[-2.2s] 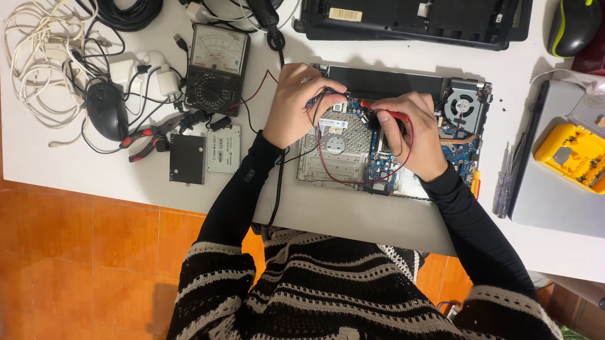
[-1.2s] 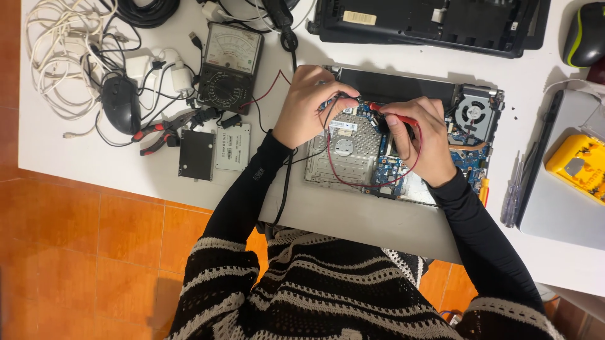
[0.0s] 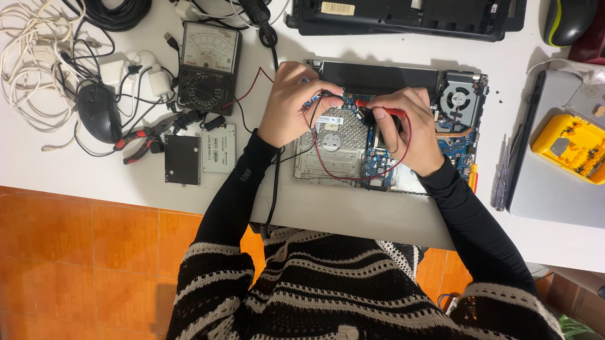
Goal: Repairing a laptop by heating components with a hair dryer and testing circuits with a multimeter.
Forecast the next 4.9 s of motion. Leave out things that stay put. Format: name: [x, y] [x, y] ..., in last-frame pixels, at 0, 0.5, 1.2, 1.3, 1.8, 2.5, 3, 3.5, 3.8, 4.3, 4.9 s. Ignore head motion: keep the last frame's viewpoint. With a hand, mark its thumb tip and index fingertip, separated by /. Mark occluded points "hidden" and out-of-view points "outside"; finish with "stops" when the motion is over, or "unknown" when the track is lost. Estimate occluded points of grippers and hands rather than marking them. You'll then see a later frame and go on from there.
red multimeter probe: [377, 108] [375, 108] [376, 108] [375, 109] [375, 108] [377, 109] [361, 105] [354, 111] stops
black multimeter probe: [328, 93] [328, 93] [329, 94] [329, 95] [329, 95] [327, 91] [310, 81] [310, 79] stops
left hand: [342, 104]/[338, 92] [342, 105]/[338, 92] [342, 104]/[339, 92] [343, 105]/[339, 91] [342, 106]/[339, 92] [338, 100]/[335, 87] [321, 83]/[317, 74] [317, 76]/[313, 68] stops
right hand: [375, 110]/[375, 106] [372, 111]/[372, 107] [372, 112]/[372, 108] [372, 112]/[372, 107] [372, 111]/[372, 107] [374, 110]/[374, 105] [360, 107]/[358, 103] [350, 113]/[349, 107] stops

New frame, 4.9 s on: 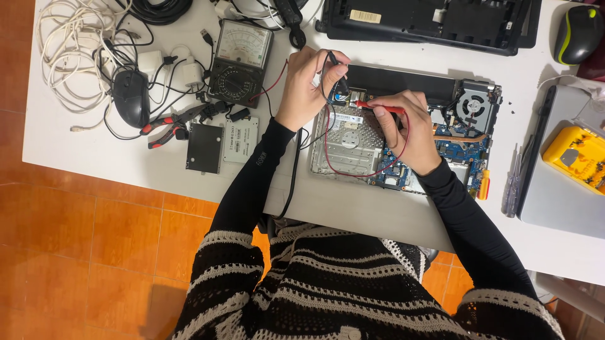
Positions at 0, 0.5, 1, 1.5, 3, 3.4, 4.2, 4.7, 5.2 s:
red multimeter probe: [377, 107] [378, 107] [378, 106] [378, 107] [378, 107] [377, 108] [388, 100] [359, 80] [350, 84]
black multimeter probe: [338, 72] [340, 72] [340, 72] [341, 74] [340, 74] [340, 74] [316, 53] [313, 57] [313, 58]
left hand: [346, 69]/[345, 65] [348, 69]/[346, 63] [348, 69]/[346, 64] [349, 71]/[347, 66] [348, 71]/[345, 65] [348, 73]/[346, 66] [319, 49]/[315, 43] [320, 53]/[316, 48] [320, 53]/[316, 48]
right hand: [374, 109]/[373, 103] [374, 109]/[375, 103] [376, 109]/[375, 103] [374, 110]/[373, 104] [375, 111]/[374, 105] [374, 112]/[373, 106] [391, 103]/[387, 97] [361, 82]/[358, 75] [349, 87]/[348, 81]

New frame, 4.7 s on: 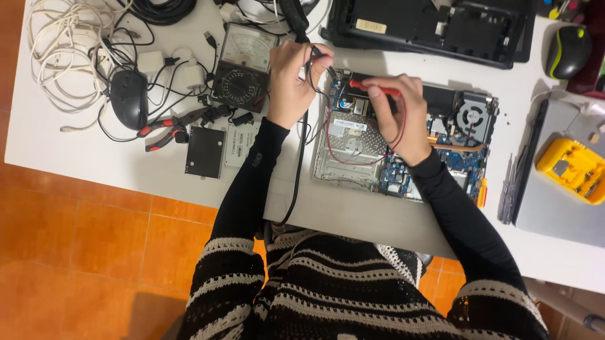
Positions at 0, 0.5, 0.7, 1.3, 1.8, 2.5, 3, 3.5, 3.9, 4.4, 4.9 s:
red multimeter probe: [371, 88] [360, 92] [361, 91] [364, 89] [363, 90] [362, 90] [361, 92] [362, 92] [361, 91] stops
black multimeter probe: [325, 63] [325, 64] [324, 62] [325, 61] [325, 64] [322, 69] [326, 71] [324, 72] [323, 72] [322, 72] [320, 77]
left hand: [333, 59]/[329, 54] [333, 60]/[328, 54] [333, 60]/[328, 55] [331, 58]/[327, 52] [333, 63]/[330, 56] [331, 68]/[327, 61] [334, 69]/[331, 62] [333, 68]/[328, 63] [331, 69]/[326, 65] [330, 71]/[327, 65] [327, 73]/[325, 67]
right hand: [373, 90]/[369, 83] [360, 95]/[359, 89] [359, 94]/[358, 88] [362, 92]/[361, 87] [362, 92]/[360, 87] [361, 93]/[359, 88] [358, 100]/[355, 90] [360, 100]/[357, 90] [358, 99]/[356, 88] [358, 101]/[355, 90] [356, 104]/[352, 92]

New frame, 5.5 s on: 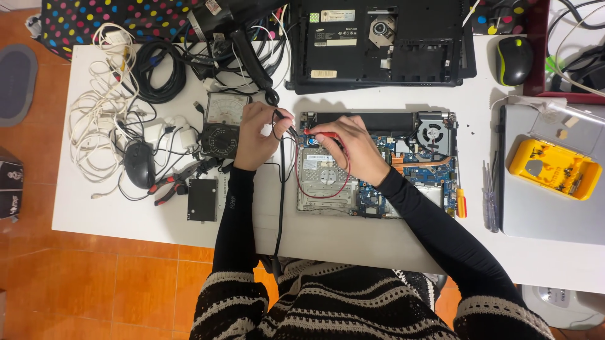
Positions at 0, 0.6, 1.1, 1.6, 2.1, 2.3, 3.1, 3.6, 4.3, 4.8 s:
red multimeter probe: [319, 133] [318, 128] [318, 127] [319, 125] [320, 127] [320, 127] [320, 129] [326, 125] [399, 123] [386, 126]
black multimeter probe: [286, 125] [286, 121] [287, 119] [287, 117] [287, 118] [287, 119] [288, 120] [292, 120] [302, 117] [314, 121]
left hand: [293, 122]/[289, 117] [291, 117]/[288, 111] [292, 116]/[289, 109] [292, 114]/[289, 107] [292, 115]/[289, 109] [293, 117]/[290, 110] [293, 119]/[291, 114] [297, 119]/[294, 115] [305, 113]/[303, 111] [315, 118]/[316, 116]
right hand: [317, 142]/[313, 132] [317, 137]/[311, 128] [318, 136]/[313, 126] [318, 134]/[313, 124] [318, 136]/[314, 126] [319, 136]/[313, 126] [319, 137]/[314, 129] [328, 131]/[323, 123] [404, 128]/[400, 119] [387, 127]/[385, 122]

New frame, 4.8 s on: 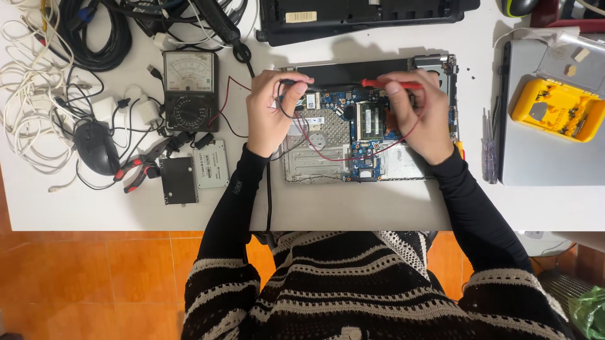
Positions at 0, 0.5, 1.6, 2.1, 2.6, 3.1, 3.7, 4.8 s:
red multimeter probe: [388, 84] [411, 81] [402, 88] [399, 91] [394, 92] [388, 95] [388, 96] [386, 99]
black multimeter probe: [302, 86] [305, 87] [323, 81] [339, 86] [337, 86] [334, 90] stops
left hand: [303, 83]/[304, 79] [308, 87]/[307, 83] [328, 83]/[329, 78] [346, 91]/[346, 83] [344, 90]/[344, 82] [344, 92]/[344, 84] stops
right hand: [390, 85]/[386, 79] [413, 80]/[408, 77] [400, 88]/[396, 86] [398, 90]/[395, 89] [390, 98]/[387, 88] [386, 101]/[382, 91] [385, 105]/[381, 93] [383, 107]/[380, 96]

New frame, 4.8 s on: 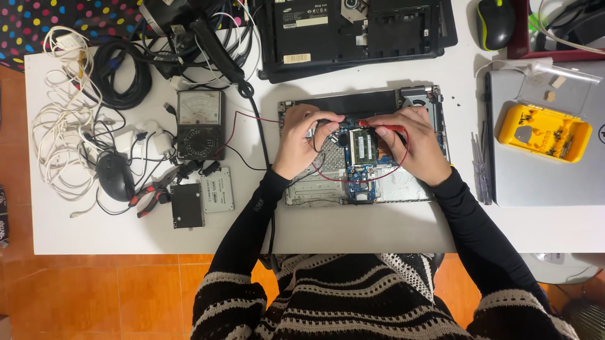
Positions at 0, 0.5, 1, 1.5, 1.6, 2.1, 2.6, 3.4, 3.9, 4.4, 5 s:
red multimeter probe: [379, 126] [379, 125] [379, 125] [378, 125] [378, 124] [379, 124] [378, 124] [378, 124] [378, 124] [379, 123] [395, 116]
right hand: [376, 132]/[373, 123] [376, 132]/[373, 123] [376, 133]/[373, 123] [376, 132]/[373, 123] [376, 132]/[373, 122] [376, 132]/[372, 122] [375, 131]/[373, 121] [376, 132]/[373, 122] [376, 132]/[373, 121] [376, 130]/[374, 121] [394, 115]/[391, 117]

